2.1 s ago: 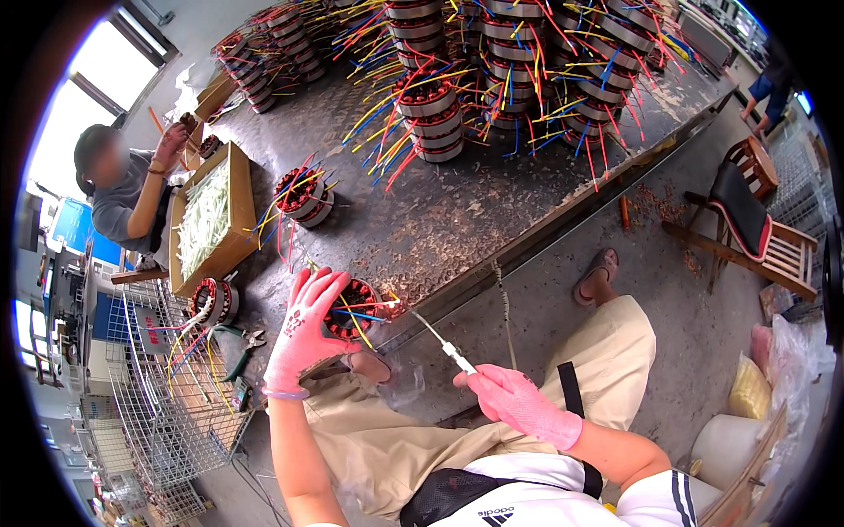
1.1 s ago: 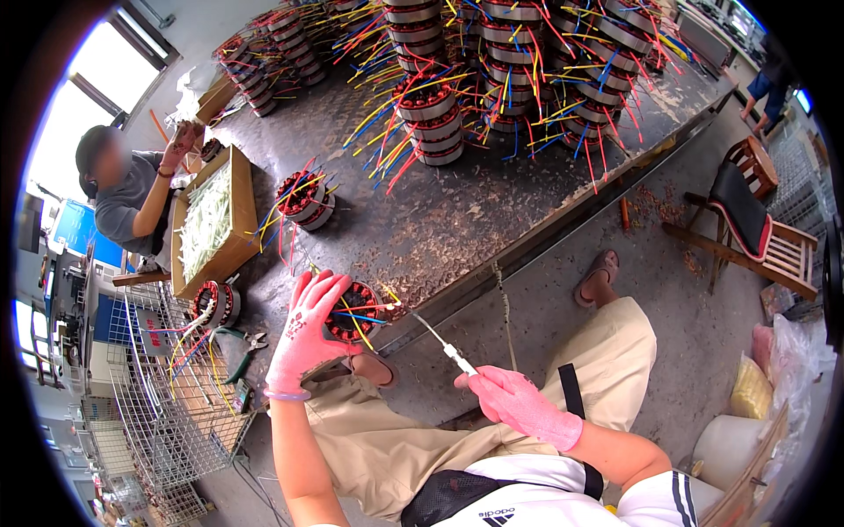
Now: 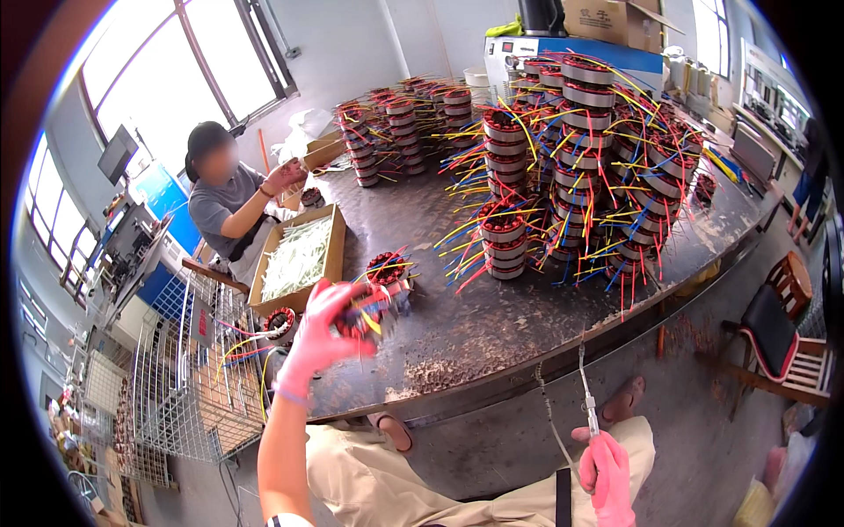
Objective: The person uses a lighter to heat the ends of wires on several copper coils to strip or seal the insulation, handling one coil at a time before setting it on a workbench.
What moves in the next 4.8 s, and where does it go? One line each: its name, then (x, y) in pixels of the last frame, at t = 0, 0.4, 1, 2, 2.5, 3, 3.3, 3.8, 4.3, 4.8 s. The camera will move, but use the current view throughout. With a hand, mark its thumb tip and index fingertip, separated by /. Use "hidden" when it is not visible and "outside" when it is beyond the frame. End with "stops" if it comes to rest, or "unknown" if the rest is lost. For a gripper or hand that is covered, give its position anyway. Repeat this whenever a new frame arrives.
white-handled gas torch: (589, 406) (589, 402) (583, 404) (584, 408) (584, 412) (495, 436) (483, 438) stops
copper stator coil with colored wires: (361, 314) (377, 260) stops
copper stator coil with colored wires: (502, 220) (502, 220) (502, 220) (490, 222) (452, 268) (406, 363) stops
left hand: (370, 355)/(361, 287) (388, 276)/(364, 239) (390, 279)/(366, 243) (495, 240)/(464, 193) (470, 301)/(442, 238) (415, 392)/(396, 333) (411, 394)/(395, 335) stops
right hand: (598, 436)/(576, 438) (597, 434)/(576, 436) (591, 435)/(568, 437) (591, 439)/(569, 436) (590, 445)/(570, 440) (507, 461)/(493, 461) (495, 462)/(484, 463) (488, 463)/(476, 464) stops

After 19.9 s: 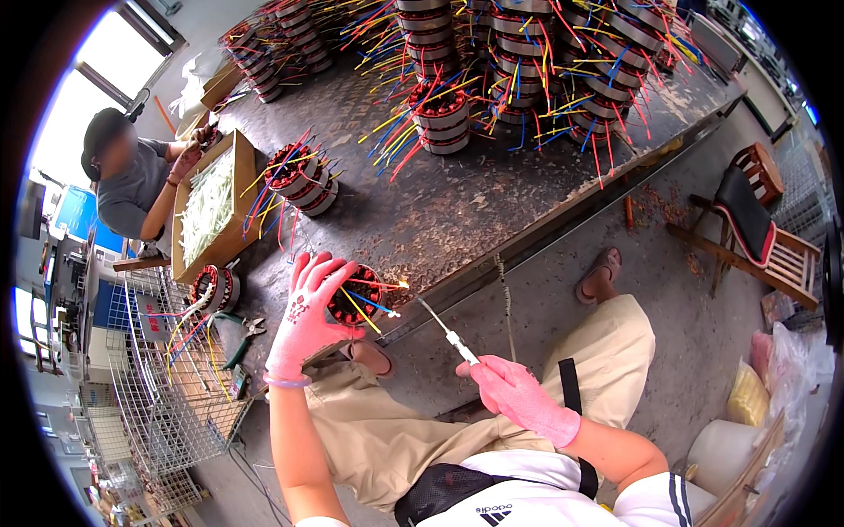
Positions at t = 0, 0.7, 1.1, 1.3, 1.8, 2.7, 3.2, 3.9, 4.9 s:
white-handled gas torch: (455, 340) (455, 341) (454, 341) (455, 342) (455, 342) (459, 340) (459, 339) (456, 341) (485, 334)
right hand: (474, 369)/(459, 378) (475, 370)/(459, 379) (473, 368)/(457, 375) (475, 369)/(458, 376) (474, 369)/(460, 378) (478, 369)/(462, 373) (480, 368)/(462, 374) (476, 368)/(459, 376) (504, 366)/(486, 368)

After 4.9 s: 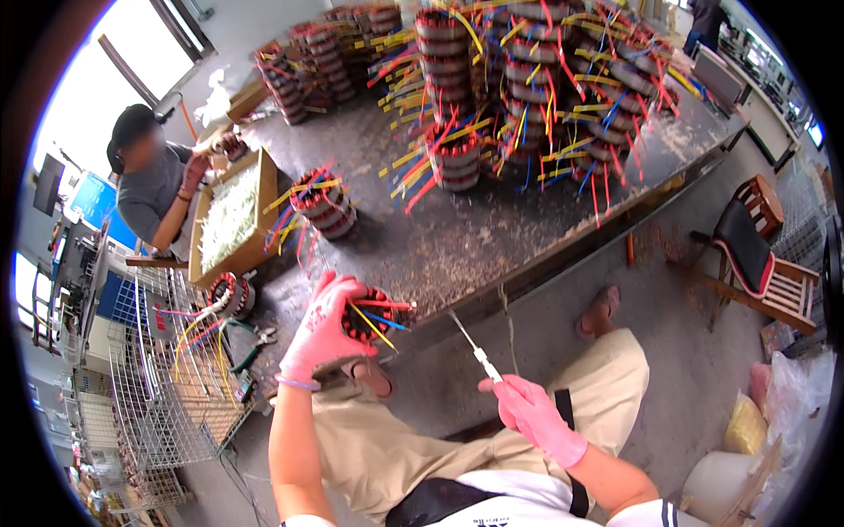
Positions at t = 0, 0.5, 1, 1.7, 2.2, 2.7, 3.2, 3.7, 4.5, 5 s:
white-handled gas torch: (481, 357) (555, 337) (551, 325) (546, 330) (544, 328) (542, 330) (541, 331) (566, 323) (481, 372) (468, 375)
copper stator coil with colored wires: (367, 316) (340, 312) (297, 182) (301, 183) (303, 181) (302, 181) (292, 183) (300, 182) stops
copper stator coil with colored wires: (454, 146) (454, 146) (454, 146) (454, 146) (454, 146) (454, 146) (454, 146) (449, 146) (365, 309) (364, 308)
left hand: (371, 352)/(367, 293) (359, 365)/(329, 272) (313, 197)/(280, 172) (316, 193)/(286, 177) (322, 187)/(290, 174) (317, 186)/(292, 174) (296, 186)/(277, 173) (470, 166)/(429, 118) (384, 336)/(356, 275) (381, 337)/(357, 271)
right hand: (498, 387)/(481, 389) (571, 369)/(547, 372) (566, 353)/(551, 368) (559, 357)/(537, 364) (561, 357)/(538, 364) (559, 359)/(534, 366) (559, 362)/(533, 368) (580, 353)/(554, 357) (499, 400)/(481, 399) (486, 399)/(471, 400)

